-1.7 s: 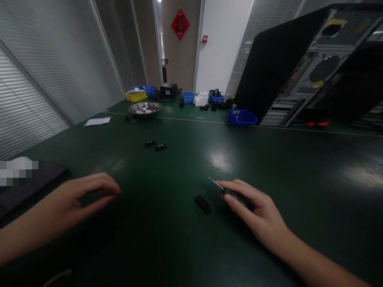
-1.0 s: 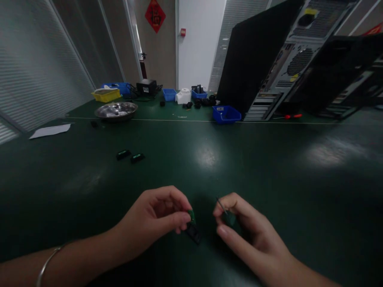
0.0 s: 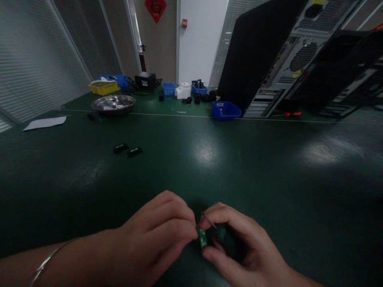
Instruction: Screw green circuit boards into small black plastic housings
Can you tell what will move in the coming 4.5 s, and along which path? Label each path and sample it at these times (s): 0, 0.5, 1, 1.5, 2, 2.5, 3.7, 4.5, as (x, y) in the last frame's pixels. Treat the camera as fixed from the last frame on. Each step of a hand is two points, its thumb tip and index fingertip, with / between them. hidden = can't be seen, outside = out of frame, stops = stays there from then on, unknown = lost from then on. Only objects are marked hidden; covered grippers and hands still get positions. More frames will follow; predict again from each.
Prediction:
green-handled screwdriver: (219, 232) (227, 213) (218, 226) (216, 223) (214, 225) (217, 224) (218, 218) (223, 214)
black plastic housing: (187, 225) (187, 224) (189, 228) (192, 231) (194, 231) (195, 232) (196, 237) (201, 232)
small green circuit board: (202, 238) (211, 215) (201, 231) (197, 229) (196, 229) (196, 227) (197, 232) hidden
left hand: (179, 235)/(199, 243) (173, 222)/(198, 219) (179, 217)/(196, 210) (186, 223)/(198, 220) (187, 221)/(198, 220) (187, 224)/(199, 220) (187, 229)/(200, 236) (195, 238)/(217, 235)
right hand: (205, 251)/(201, 233) (212, 224)/(209, 209) (203, 238)/(199, 226) (199, 239)/(196, 229) (201, 238)/(194, 229) (200, 236)/(195, 228) (204, 227)/(194, 214) (210, 219)/(201, 211)

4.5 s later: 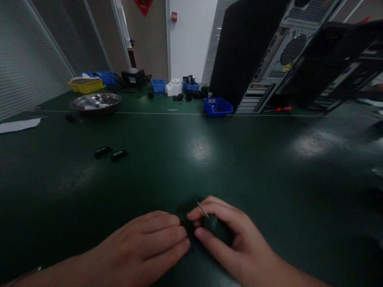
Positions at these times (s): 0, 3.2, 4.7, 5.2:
green-handled screwdriver: (211, 222) hidden (192, 231) (193, 229)
black plastic housing: (188, 244) (169, 223) (169, 227) (168, 233)
small green circuit board: hidden (168, 222) (169, 227) (168, 232)
left hand: (175, 260)/(202, 252) (147, 245)/(166, 234) (147, 241)/(163, 237) (154, 242)/(169, 236)

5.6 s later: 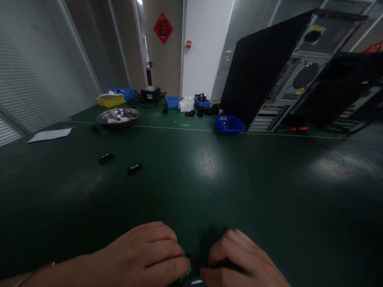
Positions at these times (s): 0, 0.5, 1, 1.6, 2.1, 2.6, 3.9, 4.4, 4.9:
green-handled screwdriver: (212, 264) (213, 265) (216, 266) (210, 263) (214, 264) (217, 264) hidden outside (229, 268)
black plastic housing: (187, 272) (188, 263) (188, 265) (184, 264) (182, 264) (183, 259) (182, 246) (183, 250) (184, 252)
small green circuit board: (186, 273) (187, 263) (188, 265) (185, 265) (185, 265) (184, 260) outside outside (206, 272)
left hand: (181, 286)/(193, 272) (178, 272)/(189, 265) (182, 272)/(196, 265) (177, 269)/(189, 266) (172, 266)/(191, 255) (167, 261)/(191, 248) (168, 253)/(189, 234) (173, 257)/(192, 243) (171, 258)/(191, 250)

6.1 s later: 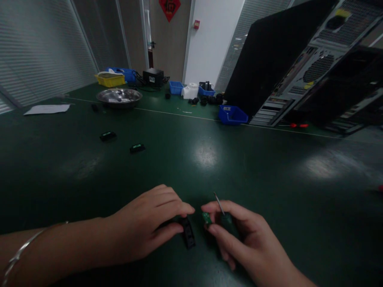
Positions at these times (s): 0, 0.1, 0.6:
green-handled screwdriver: (227, 221) (226, 222) (210, 235)
small green circuit board: (206, 219) (204, 221) (188, 234)
right hand: (206, 226)/(199, 212) (203, 231)/(198, 216) (191, 244)/(183, 232)

